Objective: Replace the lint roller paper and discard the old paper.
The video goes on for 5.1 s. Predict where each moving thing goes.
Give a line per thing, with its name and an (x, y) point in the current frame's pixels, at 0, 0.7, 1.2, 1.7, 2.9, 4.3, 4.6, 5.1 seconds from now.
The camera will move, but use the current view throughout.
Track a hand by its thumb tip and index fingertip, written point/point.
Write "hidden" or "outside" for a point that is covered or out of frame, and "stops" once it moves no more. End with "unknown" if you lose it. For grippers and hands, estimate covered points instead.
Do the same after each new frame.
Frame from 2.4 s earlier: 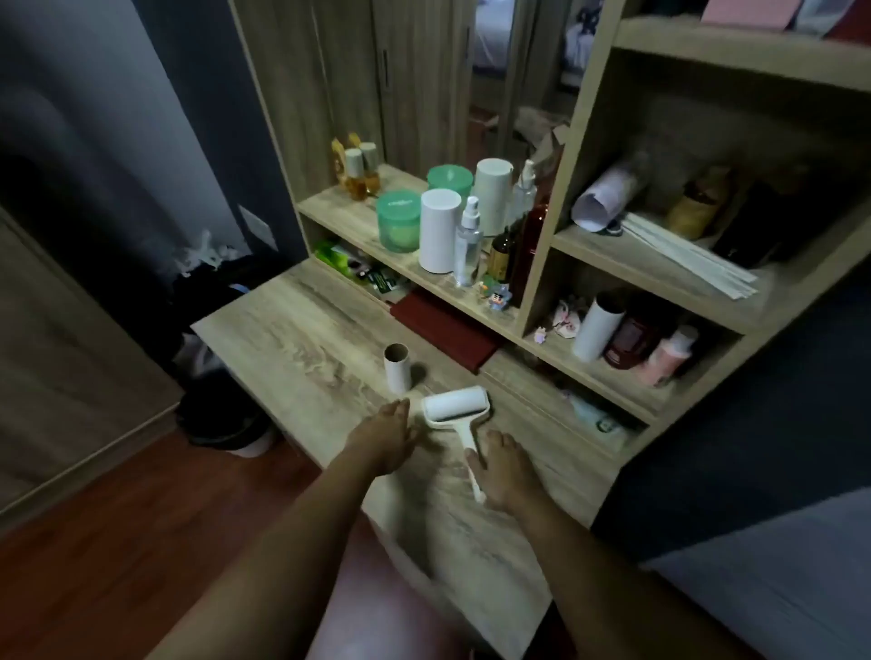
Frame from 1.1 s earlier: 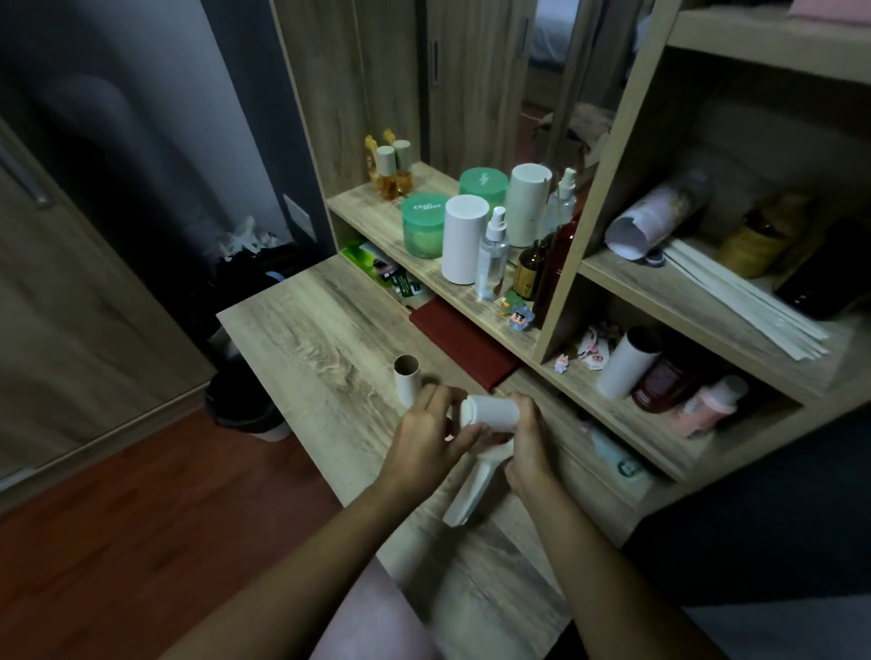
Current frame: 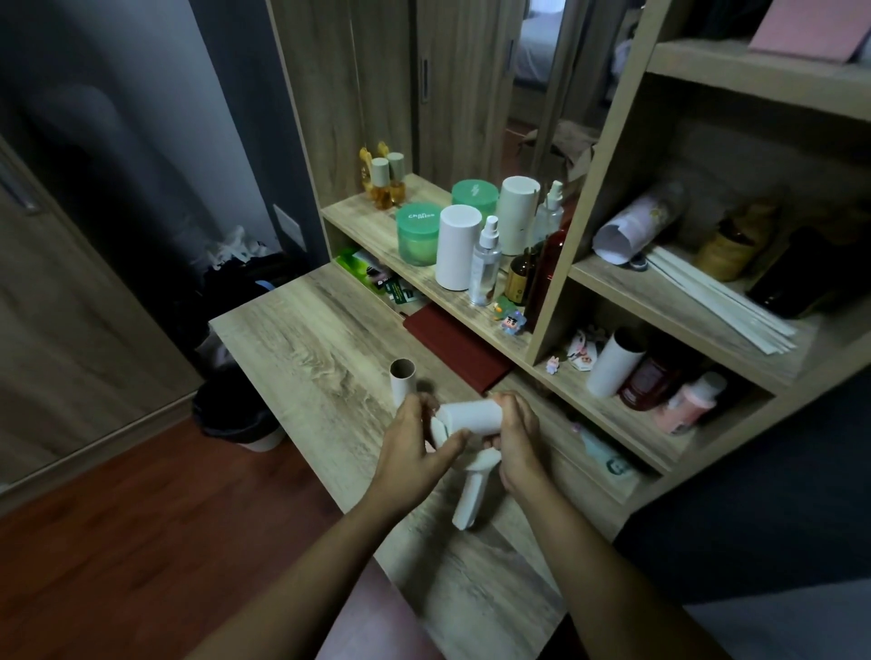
white lint roller handle: (478, 472) (469, 476) (478, 474) (465, 470) (468, 472) (479, 493) stops
old white lint paper roll: (471, 418) (462, 413) (459, 416) (437, 420) (429, 413) (427, 412) (408, 419) (365, 419)
round white end cap: hidden hidden (505, 411) hidden hidden hidden (444, 412) (404, 480)
round white end cap: (438, 427) hidden hidden hidden (393, 432) (392, 411) (370, 416) (322, 427)
left hand: (466, 427)/(441, 413) (456, 416)/(428, 375) (440, 414)/(433, 388) (406, 417)/(415, 417) (403, 412)/(406, 414) (402, 404)/(406, 408) (386, 404)/(386, 412) (337, 416)/(340, 421)
right hand: (496, 399)/(488, 397) (489, 400)/(485, 396) (483, 394)/(480, 398) (464, 400)/(454, 397) (470, 404)/(461, 394) (450, 414)/(450, 388) (434, 422)/(441, 395) (403, 495)/(402, 468)

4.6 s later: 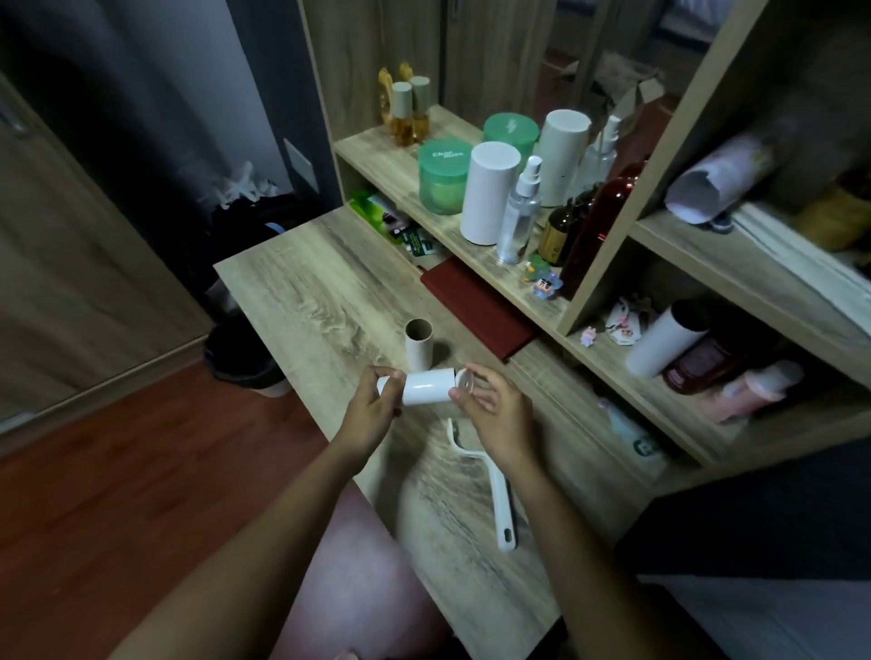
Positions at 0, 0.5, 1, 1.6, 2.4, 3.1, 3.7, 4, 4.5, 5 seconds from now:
old white lint paper roll: (425, 388) (381, 383) (383, 385) (436, 402) (473, 403) (355, 360) (210, 344) (238, 349) (264, 364) (264, 366)
round white end cap: (464, 382) (417, 448) (417, 457) stops
round white end cap: (384, 386) (335, 392) (362, 392) (394, 392) (395, 425) (387, 426) stops
left hand: (400, 370)/(400, 377) (347, 378)/(350, 383) (345, 375)/(355, 382) (397, 385)/(404, 375) (399, 444)/(407, 413) (259, 354)/(251, 332) (117, 331)/(116, 316) (167, 326)/(161, 319) (215, 353)/(200, 351) (174, 330)/(161, 328)
right hand: (452, 393)/(462, 363) (414, 462)/(414, 435) (405, 419)/(428, 385) (428, 413)/(438, 381) (466, 418)/(476, 387) (304, 366)/(324, 343) (151, 331)/(179, 320) (204, 336)/(224, 326) (241, 355)/(256, 344) (204, 329)/(227, 327)

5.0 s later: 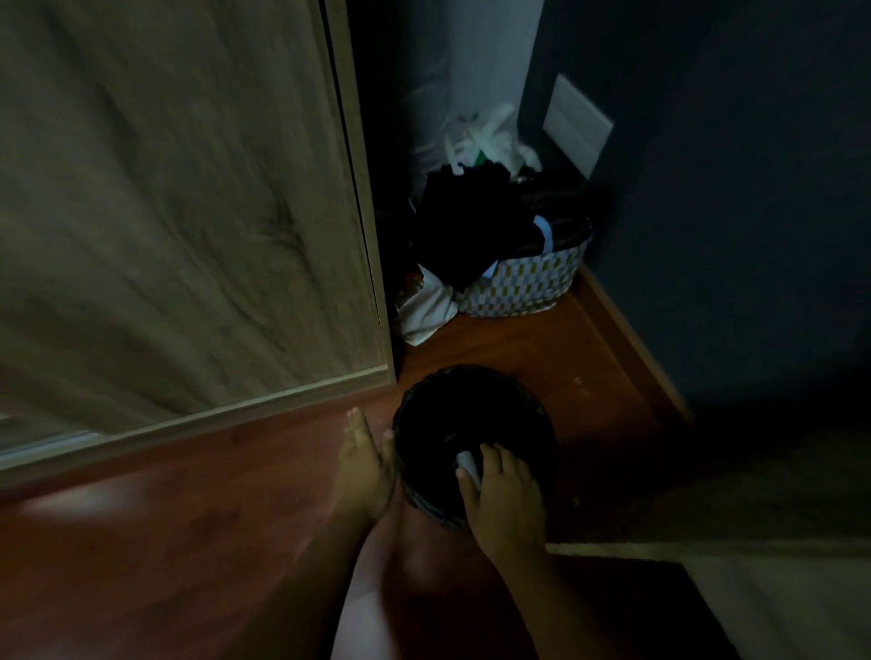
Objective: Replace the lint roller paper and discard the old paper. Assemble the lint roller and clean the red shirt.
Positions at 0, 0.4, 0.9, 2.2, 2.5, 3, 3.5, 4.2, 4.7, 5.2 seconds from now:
left hand: (388, 430)/(355, 408) outside/(290, 538) unknown
right hand: (460, 458)/(484, 443) outside unknown

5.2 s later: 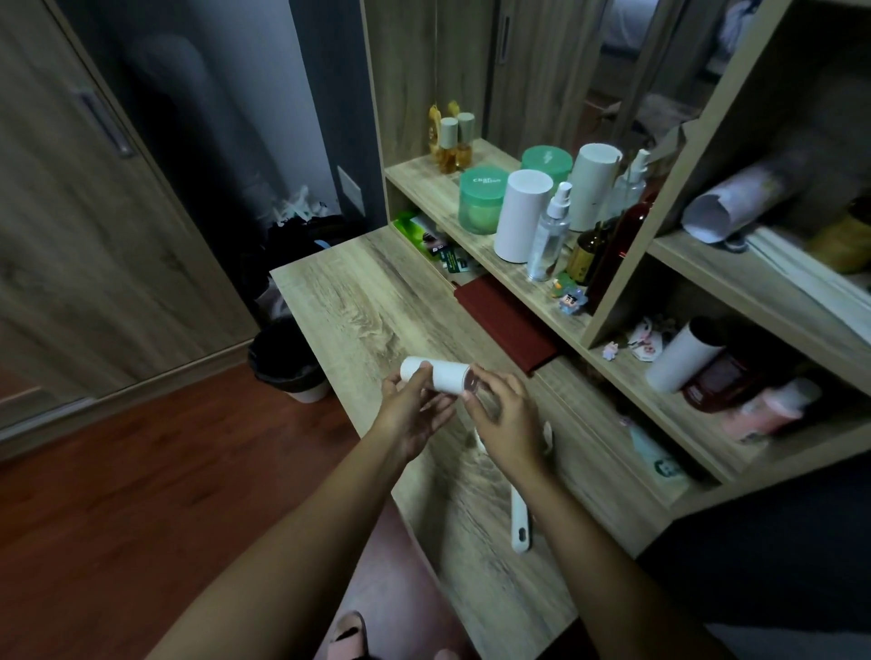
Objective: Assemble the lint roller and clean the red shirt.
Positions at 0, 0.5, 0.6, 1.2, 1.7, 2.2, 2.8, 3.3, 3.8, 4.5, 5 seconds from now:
white lint roller handle: (517, 497) (517, 497) (516, 469) (498, 446) (478, 440) (474, 441) (467, 444) (459, 447) (448, 455) (445, 452) (442, 450)
new white lint paper roll: (437, 376) (439, 381) (439, 382) (419, 385) (432, 406) (437, 410) (436, 407) (431, 403) (418, 403) stops
round white end cap: (470, 380) (464, 380) (463, 382) (439, 395) (438, 434) (438, 445) (430, 446) hidden hidden (412, 446) (410, 443)
left hand: (431, 364)/(418, 367) (430, 370)/(424, 375) (430, 371)/(425, 375) (411, 374)/(405, 375) (425, 391)/(426, 380) (436, 394)/(442, 371) (431, 395)/(444, 375) (449, 376)/(449, 370) (441, 397)/(426, 365) (434, 377)/(435, 367) (425, 373)/(421, 369)
right hand: (465, 393)/(473, 364) (536, 426)/(566, 437) (531, 441)/(571, 468) (508, 411)/(502, 422) (487, 389)/(489, 410) (480, 392)/(487, 412) (477, 390)/(485, 408) (473, 393)/(481, 406) (461, 391)/(457, 405) (465, 376)/(460, 386) (463, 373)/(456, 386)

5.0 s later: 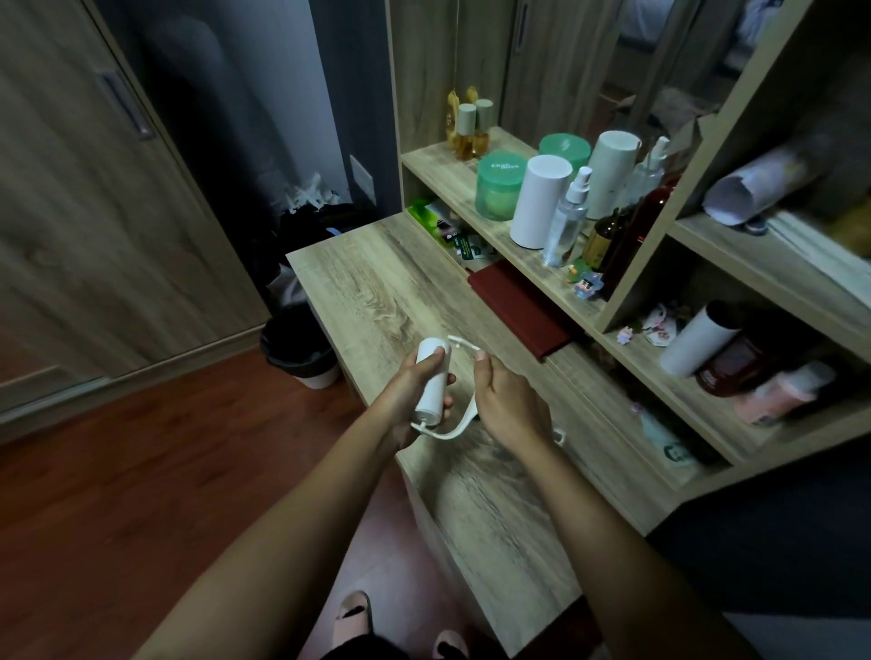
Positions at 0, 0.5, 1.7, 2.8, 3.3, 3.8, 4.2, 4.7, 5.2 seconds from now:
white lint roller handle: (472, 408) (477, 409) (469, 416) (463, 423) (465, 423) (465, 424) (464, 423) stops
left hand: (443, 351)/(438, 348) (458, 356)/(453, 344) (455, 372)/(449, 350) (450, 367)/(451, 355) (457, 368)/(460, 357) (454, 368)/(452, 352) (461, 368)/(446, 341) (453, 387)/(444, 346) (450, 385)/(439, 338)
right hand: (482, 350)/(473, 365) (487, 351)/(479, 362) (481, 361)/(474, 369) (476, 356)/(474, 366) (475, 354)/(473, 365) (478, 355)/(474, 365) (479, 357)/(477, 370) (477, 366)/(472, 375) (465, 354)/(455, 373)

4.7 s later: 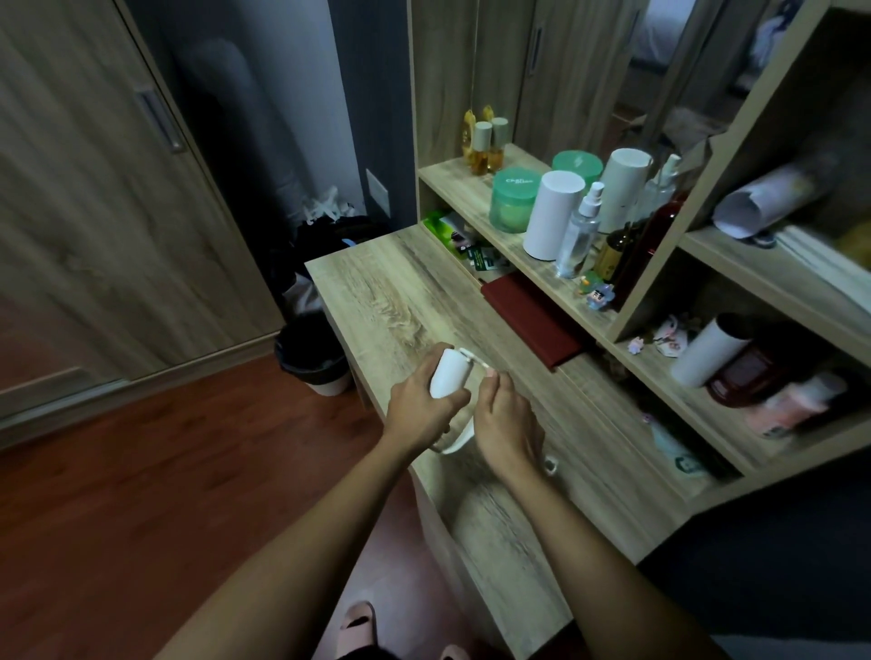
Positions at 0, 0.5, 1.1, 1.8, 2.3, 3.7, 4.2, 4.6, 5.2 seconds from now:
white lint roller handle: (470, 426) (472, 425) (470, 418) (474, 429) (468, 404) (463, 413) (497, 408) (493, 398) (334, 293)
new white lint paper roll: (446, 384) (445, 381) (443, 373) (455, 387) (438, 363) (436, 371) (473, 362) (467, 353) (310, 252)
left hand: (467, 390)/(459, 350) (465, 388)/(455, 342) (458, 379)/(443, 328) (462, 395)/(461, 340) (459, 367)/(442, 301) (455, 380)/(443, 329) (448, 336)/(423, 303) (440, 330)/(430, 308) (226, 215)/(221, 198)
right hand: (491, 370)/(485, 380) (480, 357)/(469, 377) (473, 357)/(470, 390) (487, 367)/(472, 375) (476, 377)/(467, 420) (467, 387)/(460, 424) (504, 384)/(480, 424) (506, 378)/(477, 421) (336, 268)/(318, 316)

